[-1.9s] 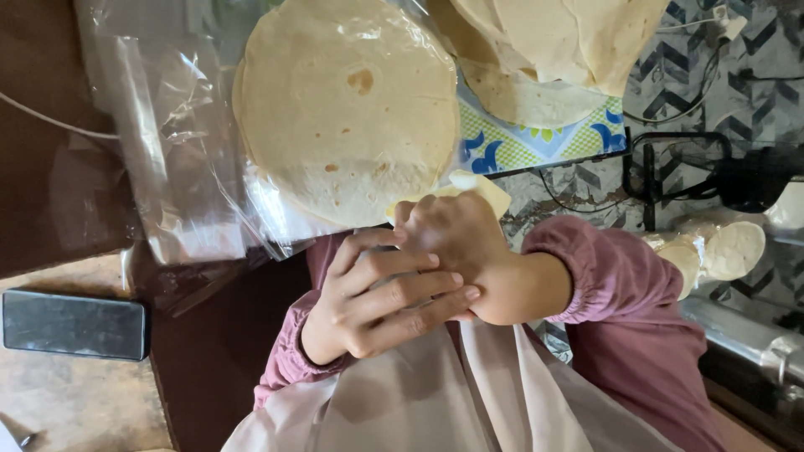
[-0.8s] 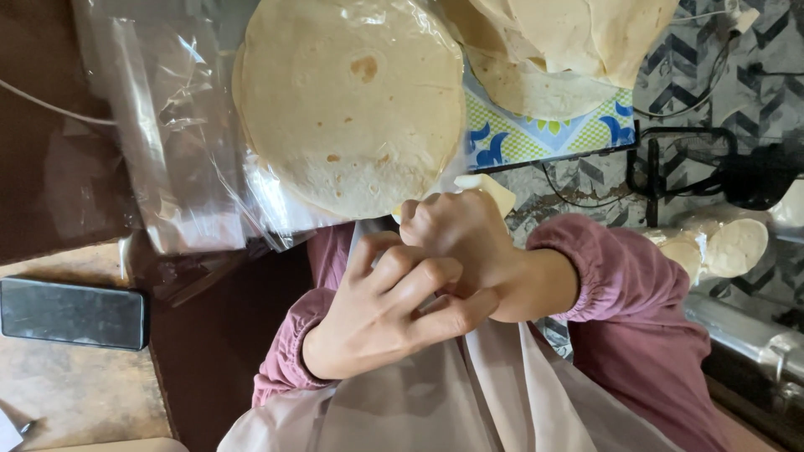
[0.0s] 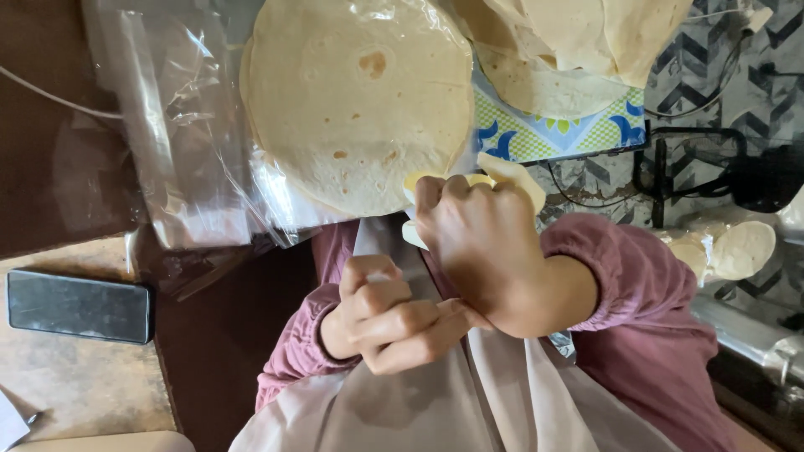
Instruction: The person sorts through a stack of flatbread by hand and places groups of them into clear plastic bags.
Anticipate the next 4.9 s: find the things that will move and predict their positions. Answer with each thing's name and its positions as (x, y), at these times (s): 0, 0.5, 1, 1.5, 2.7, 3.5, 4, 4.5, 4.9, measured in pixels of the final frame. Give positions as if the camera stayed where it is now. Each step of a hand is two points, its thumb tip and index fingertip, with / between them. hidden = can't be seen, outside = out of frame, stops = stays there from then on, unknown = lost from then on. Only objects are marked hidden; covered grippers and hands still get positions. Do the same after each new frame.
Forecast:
plain pale flatbread: (505, 180) (508, 182) (500, 182) (499, 179) (433, 237) (343, 70) (349, 72) stops
left hand: (462, 309)/(467, 311) (459, 305)/(513, 316) (454, 301)/(506, 305) (472, 301)/(504, 324) (349, 281)/(343, 260) (254, 70)/(210, 36) (332, 66)/(300, 14) (339, 67)/(304, 14) (340, 68)/(303, 15)
right hand: (439, 220)/(450, 210) (426, 248)/(452, 214) (421, 249)/(441, 214) (429, 244)/(447, 211) (518, 259)/(537, 222) outside outside outside outside

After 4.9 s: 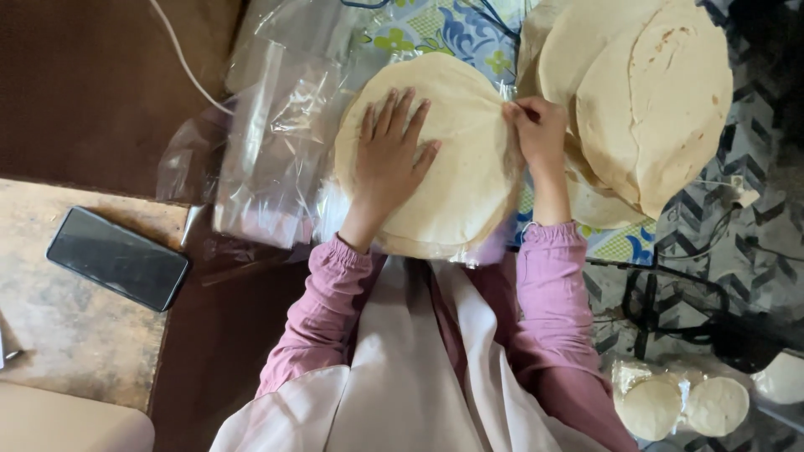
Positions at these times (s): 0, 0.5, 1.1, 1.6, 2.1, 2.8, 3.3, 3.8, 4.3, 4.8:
plain pale flatbread: (436, 148) (436, 147) (435, 148) (425, 141) (421, 142) (424, 137) (426, 144) (429, 150) (416, 163) (422, 165)
left hand: (436, 143)/(424, 101) (434, 144)/(424, 101) (437, 146)/(424, 101) (436, 160)/(427, 122) (433, 240)/(433, 226) (434, 217)/(431, 211) (423, 242)/(425, 239) (438, 177)/(429, 159) (389, 158)/(386, 115) (290, 164)/(295, 171)
right hand: (509, 107)/(509, 107) (502, 112)/(509, 104) (521, 108)/(516, 86) (435, 131)/(445, 81) (516, 104)/(515, 93) (518, 86)/(518, 88) (528, 109)/(526, 108) (521, 117)/(524, 101) (422, 163)/(432, 114) (422, 172)/(433, 129)

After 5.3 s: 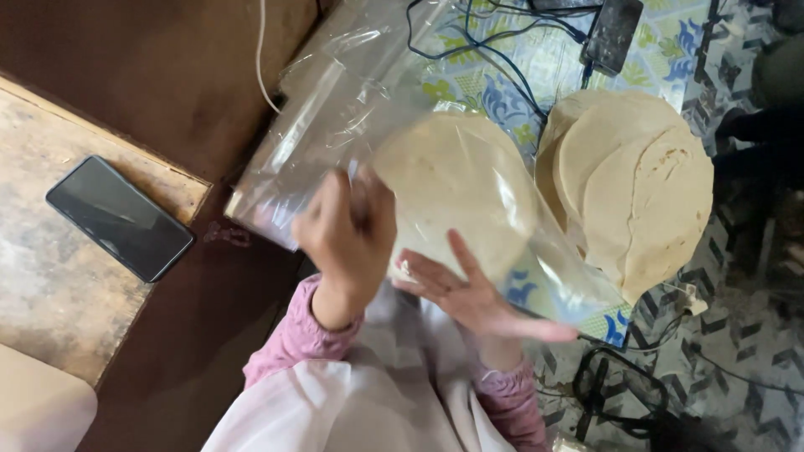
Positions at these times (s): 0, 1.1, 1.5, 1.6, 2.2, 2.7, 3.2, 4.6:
clear plastic sheet: (471, 220) (448, 191) (446, 182) (447, 185) (455, 187) (468, 198) stops
left hand: (379, 178)/(366, 193) (377, 174)/(366, 161) (367, 177)/(359, 178) (368, 178)/(359, 178) (415, 180)/(420, 154) (423, 185)/(422, 150) stops
right hand: (555, 331)/(448, 229) (516, 234)/(534, 211) (514, 239)/(537, 219) (513, 241)/(537, 220) (494, 213)/(523, 185) (632, 202)/(692, 202) (668, 189)/(688, 175) (642, 227)/(656, 220)

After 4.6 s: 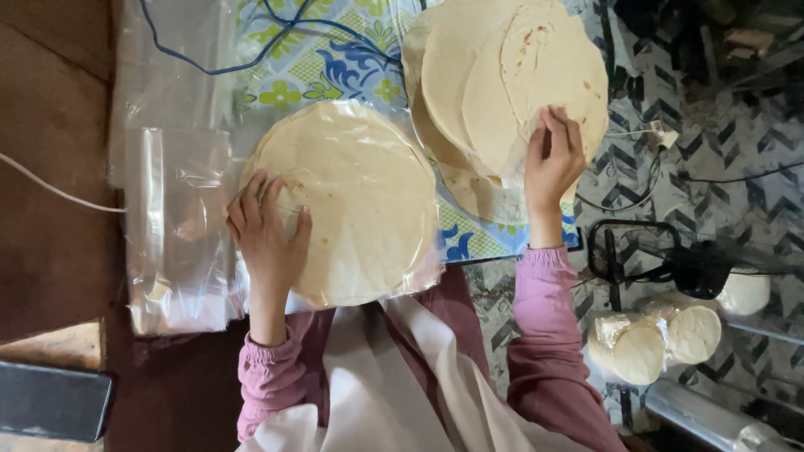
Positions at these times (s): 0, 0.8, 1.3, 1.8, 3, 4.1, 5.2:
flatbread with brown oval spot: (557, 88) (555, 107) (562, 167) (575, 278) (347, 199) stops
clear plastic sheet: hidden hidden hidden hidden (186, 246) (177, 239) (355, 249)
left hand: (306, 211)/(281, 181) (306, 211)/(281, 182) (313, 219)/(287, 185) (368, 276)/(331, 196) (275, 231)/(266, 244) (193, 250)/(195, 248) (298, 241)/(276, 213)
right hand: (537, 126)/(545, 112) (587, 155)/(577, 155) unknown

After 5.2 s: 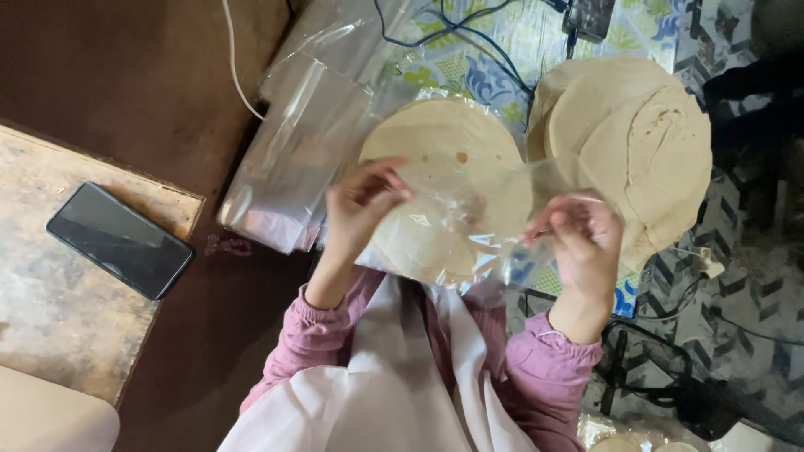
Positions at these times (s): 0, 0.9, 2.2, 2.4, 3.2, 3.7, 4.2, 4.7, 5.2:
flatbread with speckled scorch mark: (666, 157) (666, 157) (666, 157) (666, 157) (666, 157) (682, 176) (690, 160) (692, 156) (780, 294)
clear plastic sheet: (459, 223) (445, 191) stops
left hand: (407, 196)/(402, 164) (381, 173)/(353, 127) (357, 192)/(338, 165) (358, 188)/(350, 159) (444, 223)/(418, 155) (445, 223)/(419, 157) (443, 222)/(414, 156) (441, 222)/(413, 158) (444, 214)/(410, 155)
right hand: (548, 218)/(545, 211) (516, 178)/(570, 129) (524, 225)/(542, 194) (530, 220)/(552, 186) (621, 156)/(672, 137) (652, 118)/(670, 121) (705, 127)/(705, 135) (690, 152)/(693, 142) (713, 300)/(699, 280)

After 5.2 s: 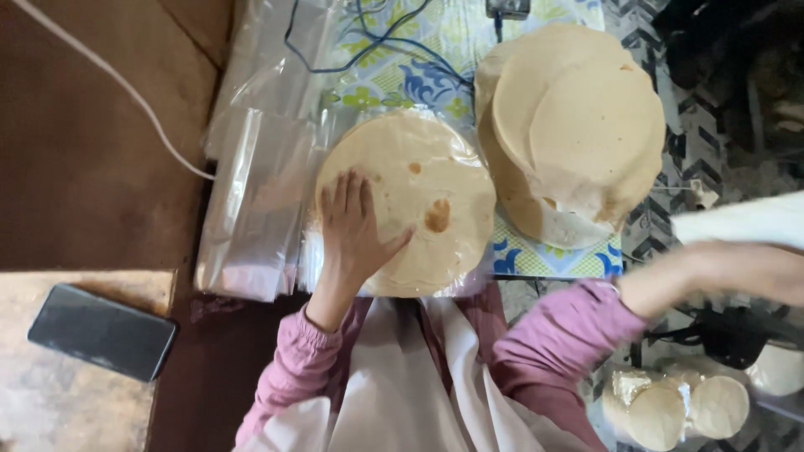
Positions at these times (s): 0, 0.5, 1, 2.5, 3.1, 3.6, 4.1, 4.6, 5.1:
flatbread with speckled scorch mark: (747, 226) (462, 390) (400, 183) (390, 193) stops
left hand: (410, 226)/(364, 178) (413, 338)/(431, 311) (341, 189)/(336, 177) (299, 210)/(273, 185) (285, 228)/(251, 209) (261, 235)/(261, 236) (251, 219)/(242, 213) (258, 228)/(244, 227) (256, 230)/(241, 219)
right hand: (693, 245)/(675, 228) (642, 289)/(622, 260) (468, 188)/(485, 138) (467, 188)/(477, 155) (427, 212)/(436, 169) (436, 222)/(445, 178) (281, 221)/(242, 194) (263, 221)/(250, 209) (255, 226)/(246, 214)

